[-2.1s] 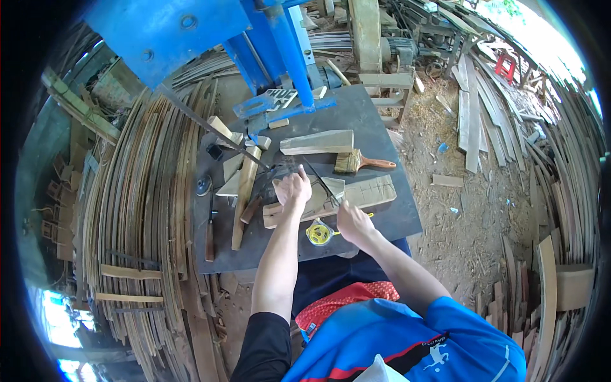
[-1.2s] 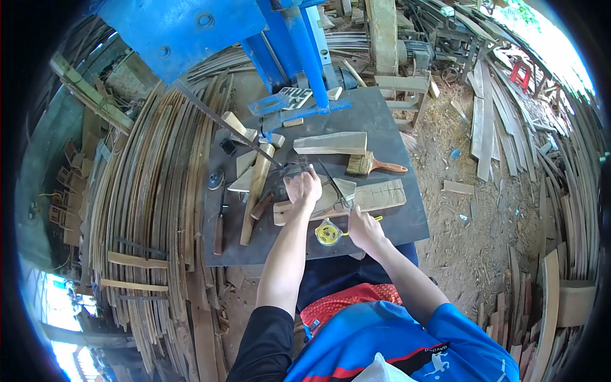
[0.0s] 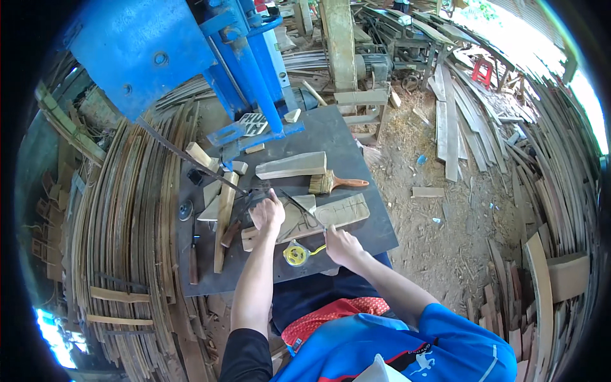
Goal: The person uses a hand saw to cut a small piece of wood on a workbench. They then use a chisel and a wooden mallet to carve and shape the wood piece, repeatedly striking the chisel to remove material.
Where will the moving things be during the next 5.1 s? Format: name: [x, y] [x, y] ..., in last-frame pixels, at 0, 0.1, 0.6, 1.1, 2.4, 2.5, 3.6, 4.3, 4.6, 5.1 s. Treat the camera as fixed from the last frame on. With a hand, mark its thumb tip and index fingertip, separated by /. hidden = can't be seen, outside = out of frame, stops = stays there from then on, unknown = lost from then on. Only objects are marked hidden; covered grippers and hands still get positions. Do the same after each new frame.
small tapered wood piece with pencil marks: [293, 209] [297, 216] [298, 215] [304, 213] [307, 214] [299, 212] [289, 213] [294, 216] [290, 211] [299, 208]
left hand: [273, 188]/[272, 207] [275, 191]/[272, 209] [279, 189]/[277, 206] [284, 191]/[281, 207] [288, 191]/[286, 209] [280, 190]/[280, 207] [272, 189]/[271, 207] [275, 191]/[272, 207] [269, 191]/[269, 207] [278, 185]/[276, 202]
right hand: [330, 238]/[334, 235] [332, 249]/[336, 245] [329, 245]/[331, 237] [327, 236]/[329, 232] [337, 242]/[340, 236] [331, 239]/[333, 234] [327, 240]/[331, 236] [322, 242]/[326, 239] [323, 239]/[326, 235] [338, 247]/[340, 242]

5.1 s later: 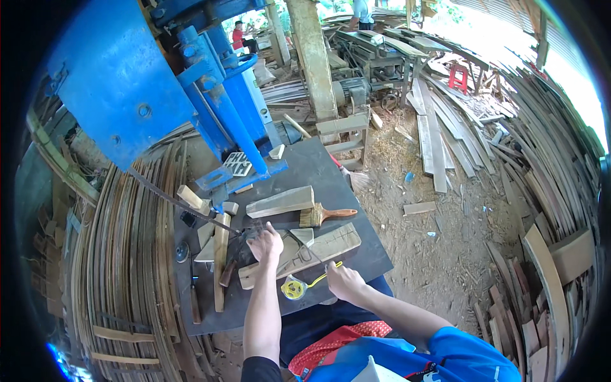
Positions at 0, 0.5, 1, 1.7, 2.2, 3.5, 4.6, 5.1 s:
thin hand saw: [316, 257] [308, 246] [310, 246] [318, 256] [313, 249] [305, 246] [310, 251] [315, 256]
left hand: [268, 222]/[268, 239] [273, 222]/[273, 241] [278, 224]/[280, 243] [281, 225]/[279, 241] [279, 223]/[277, 240] [273, 223]/[273, 241] [264, 219]/[263, 234] [276, 220]/[274, 238]
right hand: [334, 276]/[335, 271] [322, 263]/[325, 259] [328, 266]/[331, 263] [336, 280]/[342, 277] [324, 265]/[331, 265] [322, 267]/[324, 263] [326, 272]/[328, 266] [328, 274]/[332, 271]

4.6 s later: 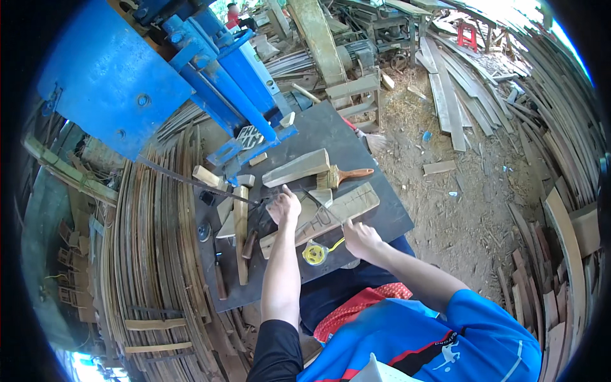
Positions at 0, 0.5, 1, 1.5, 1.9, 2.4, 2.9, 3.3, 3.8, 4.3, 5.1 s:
thin hand saw: [332, 214] [337, 218] [344, 220] [349, 224] [347, 215] [337, 210] stops
small tapered wood piece with pencil marks: [308, 204] [321, 211] [322, 207] [320, 206] [317, 203] [317, 202] [319, 203] [318, 202] [318, 203] [317, 202] [321, 206]
left hand: [285, 185]/[285, 201] [297, 185]/[296, 204] [296, 185]/[298, 201] [295, 185]/[297, 201] [294, 184]/[297, 201] [293, 185]/[294, 202] [295, 185]/[297, 202] [298, 184]/[295, 202] [300, 185]/[296, 202] [296, 185]/[294, 203] [298, 186]/[300, 204]
right hand: [349, 234]/[351, 228] [351, 236]/[355, 233] [358, 240]/[363, 233] [367, 243]/[374, 241] [363, 231]/[370, 231] [351, 226]/[357, 225] [353, 226]/[360, 226] [351, 225]/[359, 225] [352, 226]/[359, 225] [351, 225]/[358, 225] [357, 233]/[359, 229]

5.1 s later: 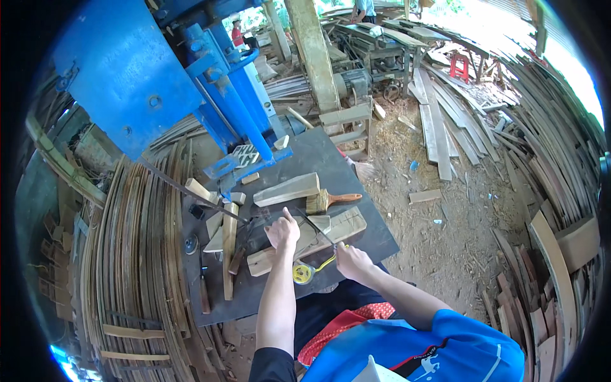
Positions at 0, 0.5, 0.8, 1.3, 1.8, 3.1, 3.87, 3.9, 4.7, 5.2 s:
thin hand saw: [325, 236] [326, 233] [335, 244] [333, 243] [331, 241] [332, 244] [349, 247] [349, 247] [321, 224] [328, 231]
right hand: [342, 256]/[344, 252] [340, 249]/[344, 248] [355, 265]/[359, 260] [353, 264]/[356, 259] [349, 263]/[351, 258] [351, 266]/[354, 262] [368, 267]/[377, 268] [371, 269]/[379, 270] [334, 240]/[342, 242] [340, 245]/[348, 245]

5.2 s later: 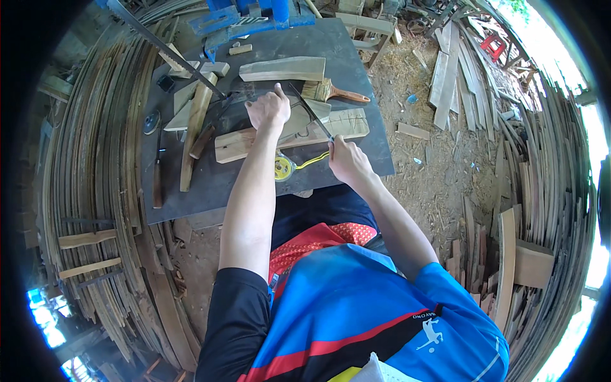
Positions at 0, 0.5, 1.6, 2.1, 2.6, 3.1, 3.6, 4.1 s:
thin hand saw: [321, 125] [327, 138] [325, 144] [326, 140] [325, 152] [323, 161] [324, 162] [326, 158]
small tapered wood piece with pencil marks: [299, 115] [305, 120] [291, 117] [283, 106] [278, 111] [276, 121] [276, 122] [279, 117]
left hand: [277, 85]/[273, 105] [287, 88]/[279, 109] [271, 87]/[266, 108] [285, 99]/[271, 90] [279, 115]/[267, 104] [280, 130]/[261, 114] [278, 134]/[260, 117] [287, 127]/[264, 115]
right hand: [331, 146]/[339, 148] [338, 166]/[344, 165] [337, 170]/[344, 173] [340, 164]/[345, 168] [341, 179]/[349, 181] [339, 186]/[347, 187] stops

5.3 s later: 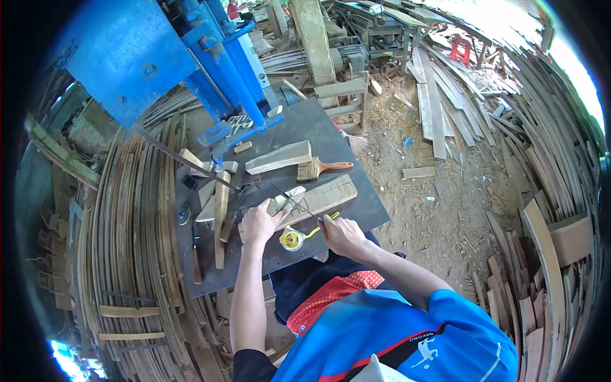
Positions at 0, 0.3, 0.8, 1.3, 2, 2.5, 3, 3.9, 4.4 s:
thin hand saw: [309, 212] [311, 215] [311, 210] [312, 210] [364, 232] [313, 213] [311, 217] [297, 200] [303, 196]
small tapered wood piece with pencil marks: [283, 202] [283, 203] [281, 200] [279, 199] [279, 201] [288, 205] [287, 206] [290, 201] [296, 198]
left hand: [287, 211]/[269, 202] [285, 209]/[269, 200] [285, 207]/[268, 197] [282, 206]/[267, 197] [281, 204]/[261, 193] [288, 214]/[268, 202] [288, 214]/[267, 205] [293, 210]/[275, 199] [298, 206]/[281, 195]
right hand: [322, 225]/[331, 225] [326, 230]/[334, 230] [325, 227]/[334, 229] [324, 224]/[333, 228] [375, 243]/[382, 246] [328, 229]/[336, 231] [327, 234]/[335, 235] [311, 217]/[313, 213] [317, 217]/[320, 212]

